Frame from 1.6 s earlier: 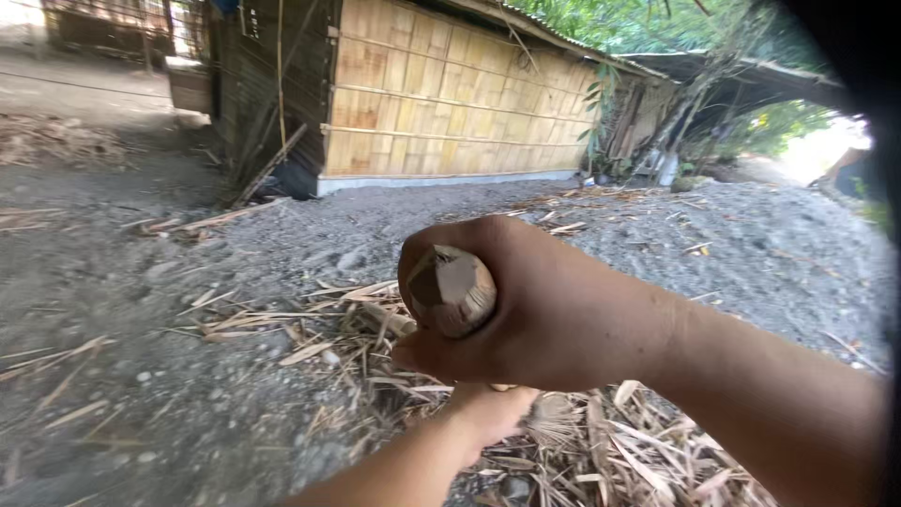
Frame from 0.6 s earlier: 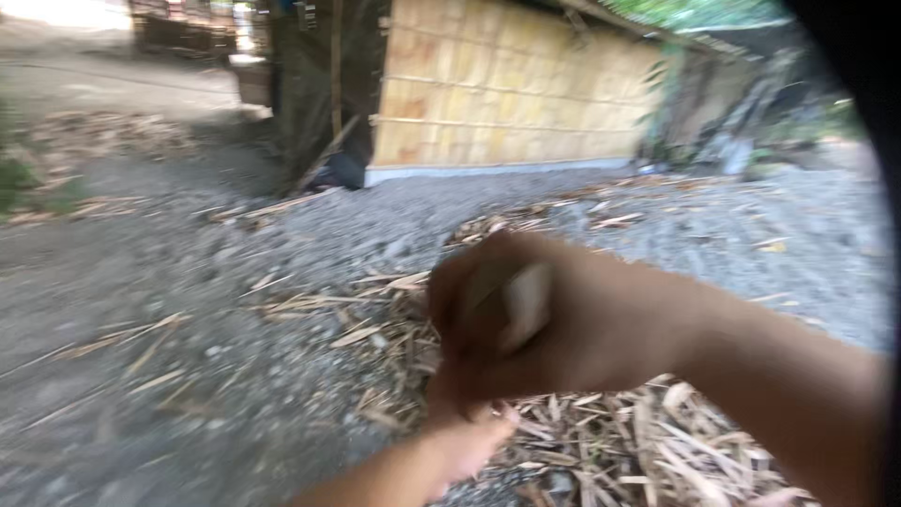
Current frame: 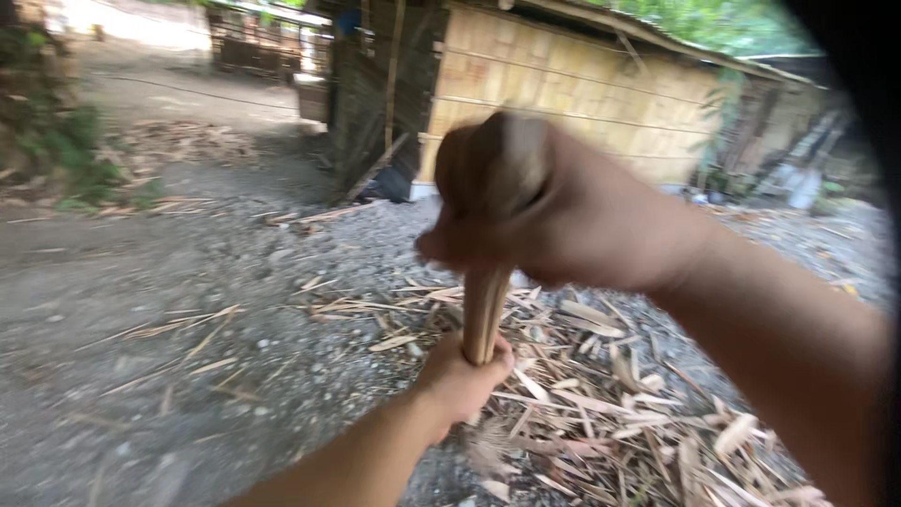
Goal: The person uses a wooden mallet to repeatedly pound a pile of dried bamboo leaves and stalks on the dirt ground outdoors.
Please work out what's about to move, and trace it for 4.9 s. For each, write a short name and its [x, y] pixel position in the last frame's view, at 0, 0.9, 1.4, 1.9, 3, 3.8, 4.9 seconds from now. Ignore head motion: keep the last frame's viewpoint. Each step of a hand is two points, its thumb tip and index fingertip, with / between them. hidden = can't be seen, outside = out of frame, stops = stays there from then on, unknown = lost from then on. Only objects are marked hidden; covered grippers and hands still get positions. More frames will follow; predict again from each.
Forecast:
wooden-handled broom: [483, 303] [503, 299] [563, 314] [285, 328] [266, 300] [496, 267] [407, 258]
left hand: [511, 361]/[508, 358] [570, 381]/[567, 377] [583, 345]/[576, 352] [303, 330]/[300, 325] [337, 339]/[333, 351] [544, 317]/[541, 321] [418, 276]/[410, 316]
right hand: [431, 251]/[480, 247] [490, 351]/[491, 313] [535, 274]/[563, 243] [300, 358]/[325, 334] [63, 242]/[158, 202] [416, 206]/[449, 196] [423, 202]/[433, 198]

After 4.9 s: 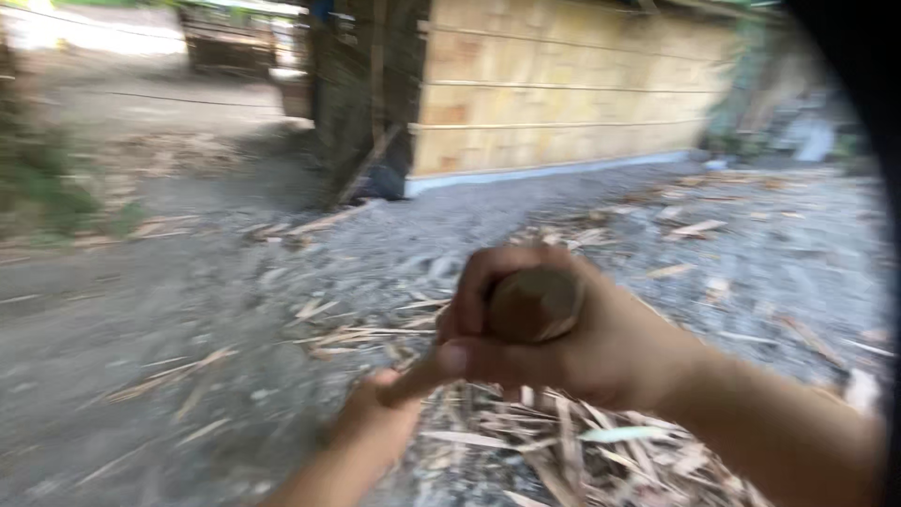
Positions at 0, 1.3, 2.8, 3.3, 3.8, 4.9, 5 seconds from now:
wooden-handled broom: [420, 377] [387, 349] [345, 359] [452, 283] [465, 265] [456, 261] [425, 326]
left hand: [429, 369]/[421, 416] [386, 363]/[382, 360] [344, 382]/[342, 384] [650, 383]/[652, 380] [411, 329]/[405, 325] [495, 365]/[490, 357] [462, 357]/[456, 352]
right hand: [450, 366]/[464, 351] [413, 350]/[433, 339] [357, 333]/[377, 317] [436, 341]/[425, 285] [355, 343]/[383, 302] [372, 328]/[388, 287] [351, 313]/[364, 270]

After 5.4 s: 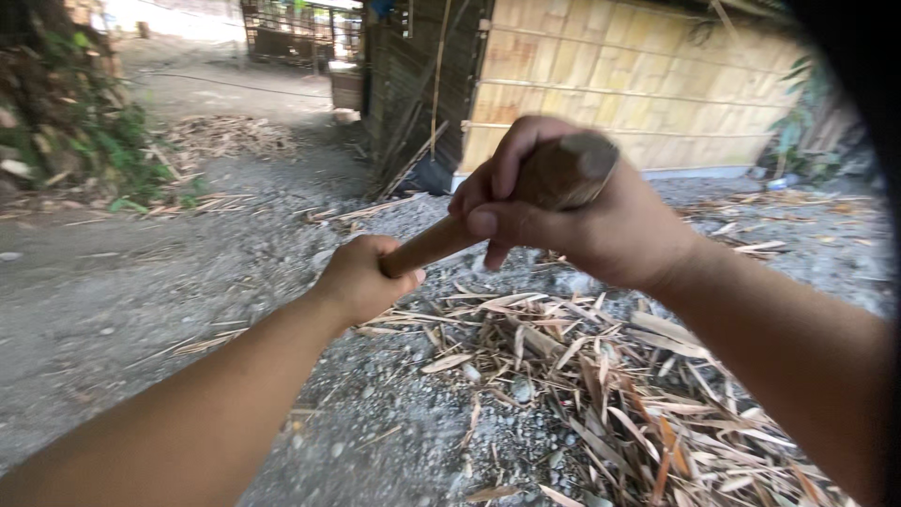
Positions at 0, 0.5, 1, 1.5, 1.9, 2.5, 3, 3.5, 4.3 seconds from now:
wooden-handled broom: [434, 244] [624, 255] [686, 196] [538, 205] [616, 211] [558, 210] [496, 265] [790, 291] outside
left hand: [421, 280]/[413, 275] [601, 361]/[589, 354] [682, 309]/[673, 294] [517, 256]/[503, 257] [598, 327]/[580, 332] [569, 260]/[555, 269] [500, 286]/[489, 293] [781, 335]/[773, 326] [792, 404]/[761, 399]
right hand: [486, 227]/[500, 202] [623, 295]/[624, 271] [702, 239]/[714, 207] [590, 150]/[605, 145] [572, 221]/[586, 211] [565, 149]/[584, 129] [522, 265]/[532, 249] [757, 288]/[760, 272] outside

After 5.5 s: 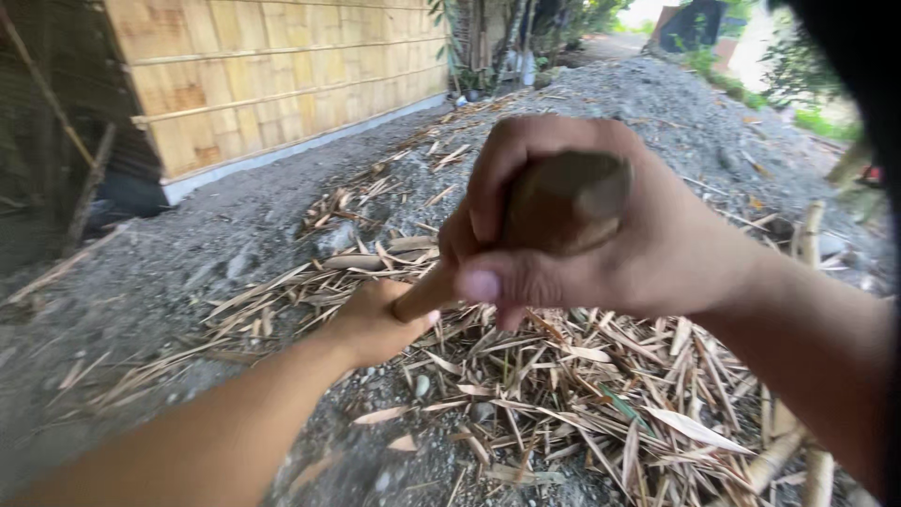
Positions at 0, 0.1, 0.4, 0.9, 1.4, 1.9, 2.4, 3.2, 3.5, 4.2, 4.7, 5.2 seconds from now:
wooden-handled broom: [427, 293] [419, 302] [522, 327] [731, 139] [600, 331] [751, 273] [883, 253] [834, 435] outside outside outside outside
left hand: [436, 319]/[429, 319] [414, 333]/[398, 343] [488, 377]/[471, 391] [616, 231]/[585, 229] [518, 389]/[503, 398] [682, 318]/[659, 319] [706, 326]/[680, 319] [693, 465]/[673, 463] [852, 387]/[818, 381] [862, 489]/[808, 469] outside outside
right hand: [483, 278]/[485, 248] [461, 277]/[465, 264] [575, 286]/[572, 292] [720, 201]/[710, 197] [701, 275]/[678, 294] outside outside outside outside outside outside outside

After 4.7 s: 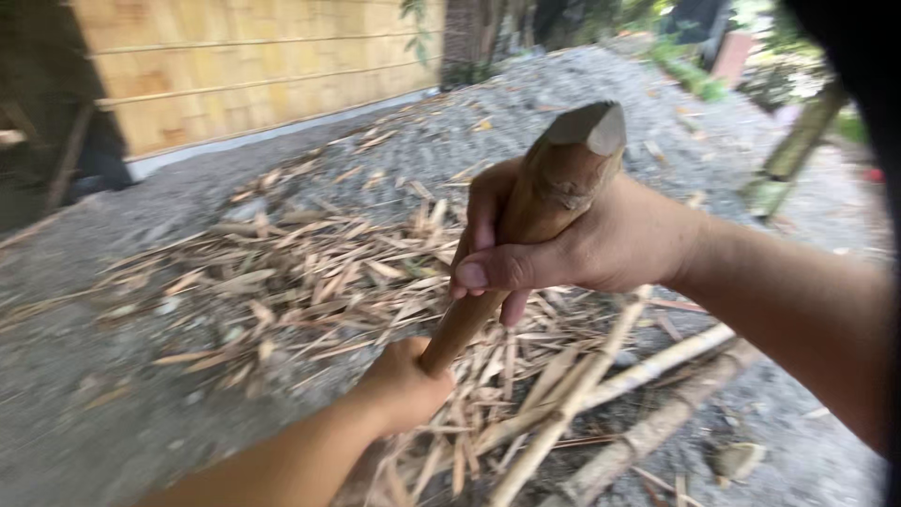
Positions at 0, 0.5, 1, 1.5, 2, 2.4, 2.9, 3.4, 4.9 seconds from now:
wooden-handled broom: [462, 324] [547, 207] [263, 411] [410, 332] [318, 315] [132, 454] [378, 321] [340, 237] outside
left hand: [446, 376]/[437, 378] [540, 310]/[534, 285] [256, 422]/[247, 424] [393, 352]/[388, 354] [296, 384]/[289, 369] [187, 448]/[176, 452] [447, 299]/[442, 302] [317, 303]/[311, 298] outside
right hand: [476, 273]/[487, 262] [575, 277]/[574, 256] [330, 459]/[322, 434] [332, 431]/[327, 405] [130, 469]/[129, 430] outside/[82, 500] [396, 333]/[363, 302] [243, 279]/[250, 253] outside

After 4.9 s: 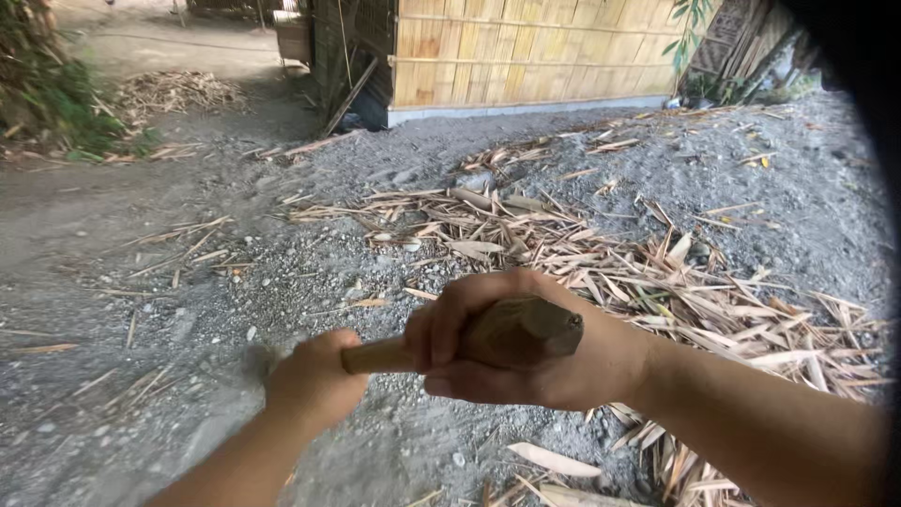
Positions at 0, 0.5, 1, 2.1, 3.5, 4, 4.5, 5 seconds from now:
wooden-handled broom: [383, 356] [467, 361] [497, 447] outside outside outside outside outside
left hand: [367, 363]/[359, 369] [472, 369]/[468, 368] [441, 435]/[429, 447] outside outside outside outside [814, 483]/[782, 473]
right hand: [438, 394]/[442, 371] [498, 412]/[488, 385] outside unknown

